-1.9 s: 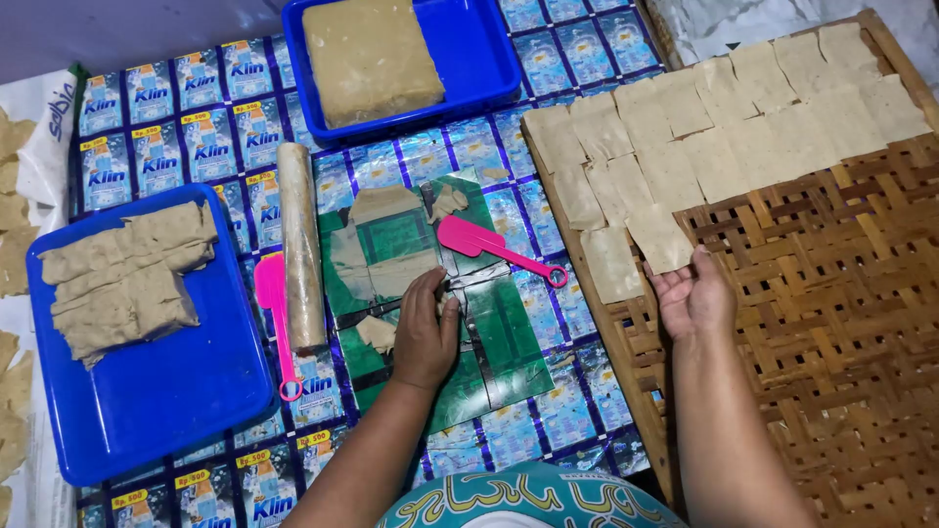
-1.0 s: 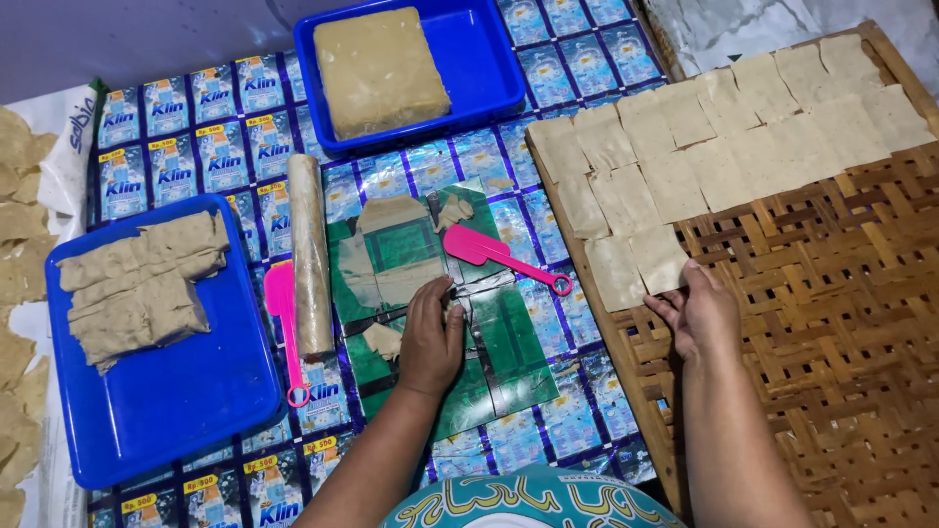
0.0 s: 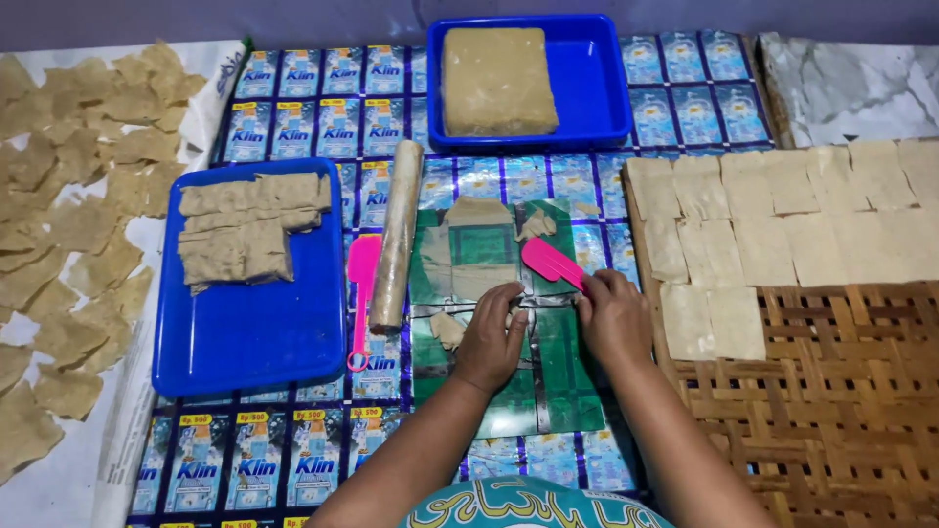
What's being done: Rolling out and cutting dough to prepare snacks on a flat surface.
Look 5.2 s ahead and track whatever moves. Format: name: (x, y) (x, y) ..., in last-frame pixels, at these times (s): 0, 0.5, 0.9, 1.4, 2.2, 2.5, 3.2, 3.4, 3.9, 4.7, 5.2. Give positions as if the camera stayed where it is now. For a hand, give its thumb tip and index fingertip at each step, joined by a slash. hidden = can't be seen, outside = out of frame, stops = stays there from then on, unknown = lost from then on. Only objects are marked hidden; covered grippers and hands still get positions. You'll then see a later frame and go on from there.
pink plastic spatula: (569, 274) (580, 266) (587, 258) (563, 254) (491, 286) (468, 264) (497, 308) (505, 275) (539, 260) (507, 220) (593, 221)
beige dough being reworked: (472, 261) (472, 261) (472, 261) (475, 262) (476, 235) (473, 228) (476, 220) (476, 220) (476, 220) (460, 224) (476, 208)
small dough scrap: (446, 329) (446, 329) (446, 329) (446, 329) (428, 306) (426, 305) (434, 305) (437, 288) (449, 292) (464, 266) hidden
crumpled dough scrap: (537, 224) (537, 224) (537, 224) (537, 224) (537, 224) (537, 224) (537, 224) (537, 224) (516, 235) hidden hidden
left hand: (524, 312)/(522, 289) (508, 305)/(521, 320) (447, 312)/(447, 289) (471, 338)/(446, 294) (428, 313)/(427, 303) (426, 312)/(427, 302) (438, 313)/(431, 295) (441, 315)/(429, 288) (452, 309)/(442, 285) (461, 273)/(459, 265) (470, 225)/(451, 183)
right hand: (583, 300)/(584, 281) (590, 297)/(588, 266) (602, 269)/(581, 256) (570, 263)/(564, 265) (504, 293)/(490, 289) (475, 272)/(464, 261) (516, 322)/(501, 306) (511, 288)/(504, 268) (546, 277)/(546, 265) (510, 231)/(516, 231) (591, 233)/(608, 224)

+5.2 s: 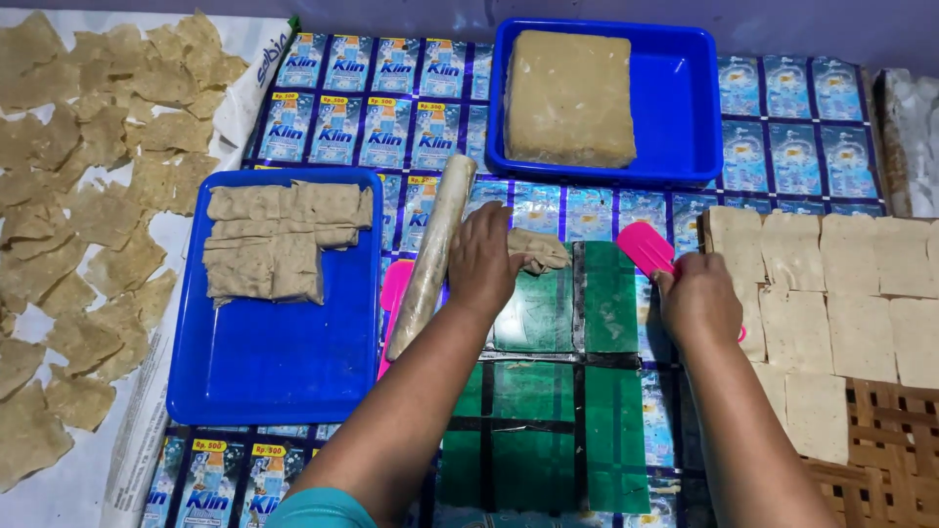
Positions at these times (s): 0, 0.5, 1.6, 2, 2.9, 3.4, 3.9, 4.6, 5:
rolling pin: (431, 257) (431, 257) (495, 277) (523, 275) (516, 274) (518, 282) (520, 312) (528, 338) (545, 311)
beige dough being reworked: (537, 251) (530, 264) (545, 277) (542, 290) (531, 297) (530, 284) (526, 278) (540, 292) (544, 300)
left hand: (525, 260)/(508, 213) (522, 259)/(527, 245) (481, 315)/(479, 259) (522, 288)/(513, 253) (483, 237)/(479, 236) (486, 258)/(480, 230) (490, 307)/(480, 275) (520, 297)/(523, 259) (545, 254)/(545, 213)
right hand: (659, 280)/(679, 270) (545, 281)/(532, 237) (599, 249)/(607, 237) (575, 240)/(587, 250) (575, 244)/(568, 216) (565, 265)/(575, 227) (561, 312)/(581, 265) (547, 385)/(583, 331) (575, 355)/(601, 296)

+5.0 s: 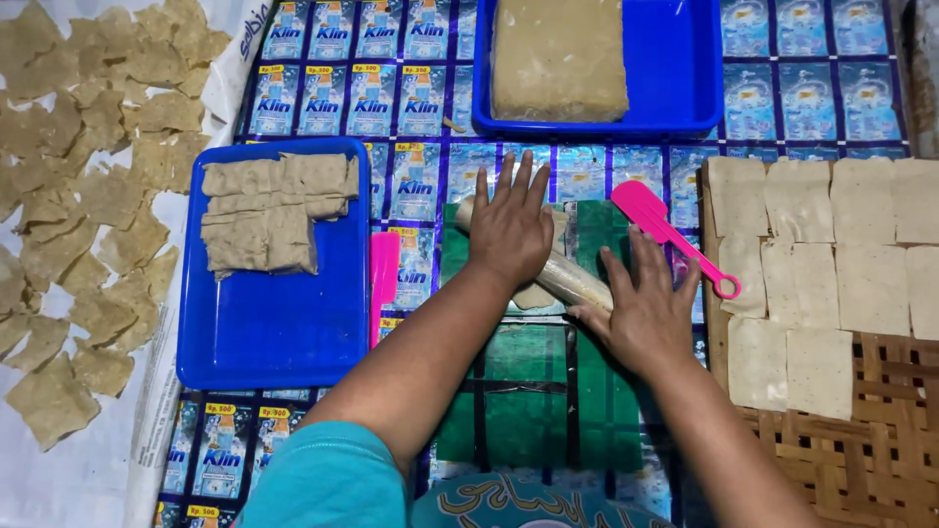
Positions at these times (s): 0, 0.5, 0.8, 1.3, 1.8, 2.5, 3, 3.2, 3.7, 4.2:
rolling pin: (546, 267) (498, 274) (491, 294) (499, 243) (496, 256) (508, 302) (517, 247) (510, 231) (503, 234) (498, 270)
beige dough being reworked: (546, 257) (515, 245) (509, 254) (518, 276) (516, 275) (524, 263) (532, 267) (531, 268) (522, 272) (511, 242)
left hand: (546, 209)/(547, 167) (470, 253)/(469, 224) (464, 284)/(456, 244) (466, 181)/(444, 146) (458, 224)/(447, 179) (481, 319)/(469, 275) (493, 217)/(480, 183) (482, 177)/(468, 145) (464, 182)/(449, 140) (472, 272)/(467, 229)
right hand: (580, 311)/(606, 251) (540, 305)/(550, 249) (525, 321)/(550, 265) (532, 195)/(538, 151) (534, 230)/(554, 181) (550, 323)/(582, 264) (552, 213)/(571, 168) (546, 175)/(564, 128) (538, 178)/(564, 130) (543, 272)/(574, 218)

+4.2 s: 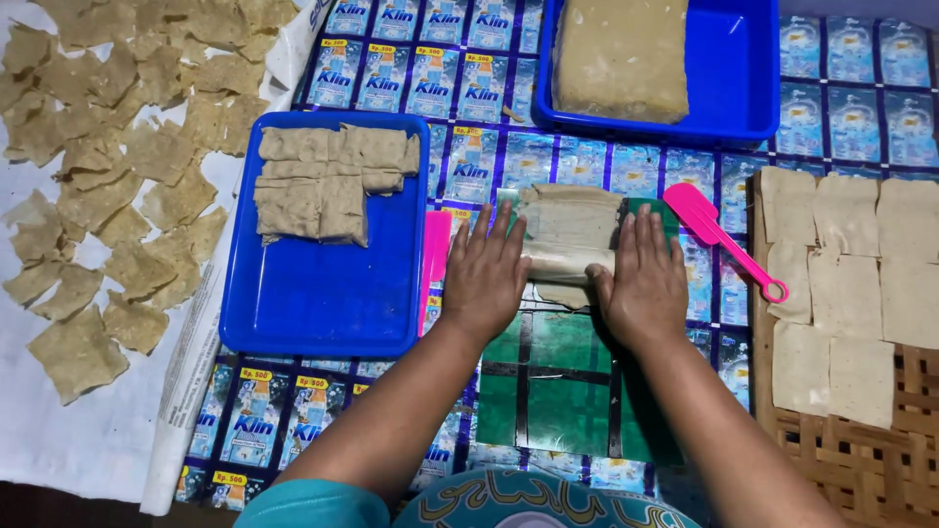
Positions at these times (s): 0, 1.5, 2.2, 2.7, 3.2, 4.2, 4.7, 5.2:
pink plastic spatula: (719, 235) (719, 235) (719, 235) (719, 235) (726, 226) (672, 206) (633, 201) (600, 198)
rolling pin: (550, 263) (567, 224) (565, 203) (556, 252) (507, 190) (487, 206) stops
beige dough being reworked: (568, 235) (574, 260) (573, 257) (576, 229) (577, 243) stops
left hand: (526, 261)/(523, 219) (546, 186)/(535, 149) (541, 148)/(529, 108) (533, 271)/(531, 226) (501, 264)/(467, 223) (498, 286)/(483, 242) stops
right hand: (594, 268)/(630, 217) (612, 193)/(641, 147) (609, 151)/(634, 108) (594, 293)/(623, 242) (699, 217)/(725, 196) (648, 210)/(648, 207) (607, 210)/(607, 204) (569, 211)/(573, 201)

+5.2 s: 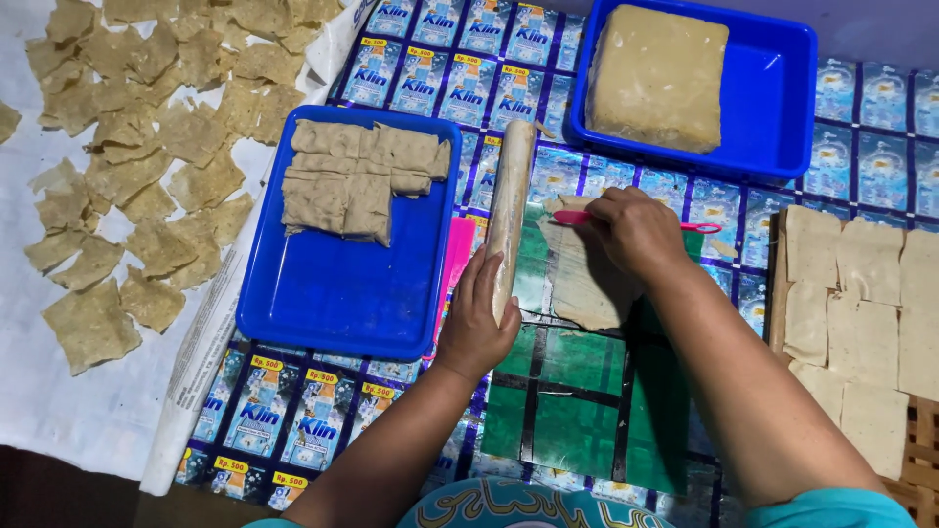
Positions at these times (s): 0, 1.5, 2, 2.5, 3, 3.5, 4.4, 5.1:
pink plastic spatula: (625, 221) (652, 284) (648, 274) (648, 360) (646, 333) (653, 285) (571, 312) (620, 273)
right hand: (589, 230)/(595, 221) (628, 294)/(626, 283) (631, 266)/(633, 257) (643, 347)/(659, 348) (641, 320)/(656, 321) (648, 277)/(663, 278) (566, 301)/(581, 299) (621, 254)/(634, 255)

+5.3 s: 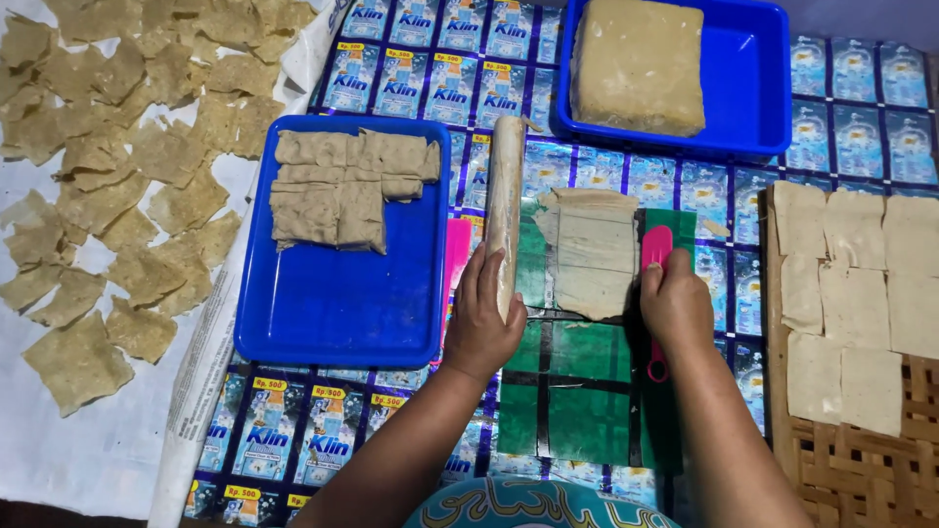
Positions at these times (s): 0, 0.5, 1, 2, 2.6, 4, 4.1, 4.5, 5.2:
pink plastic spatula: (656, 286) (644, 297) (638, 295) (685, 300) (680, 293) (659, 293) (660, 294) (643, 295) (668, 332)
right hand: (653, 270)/(667, 275) (642, 285)/(656, 288) (634, 284)/(649, 284) (680, 327)/(677, 288) (675, 308)/(661, 282) (657, 297)/(667, 305) (658, 297)/(668, 304) (640, 302)/(651, 308) (661, 328)/(663, 342)

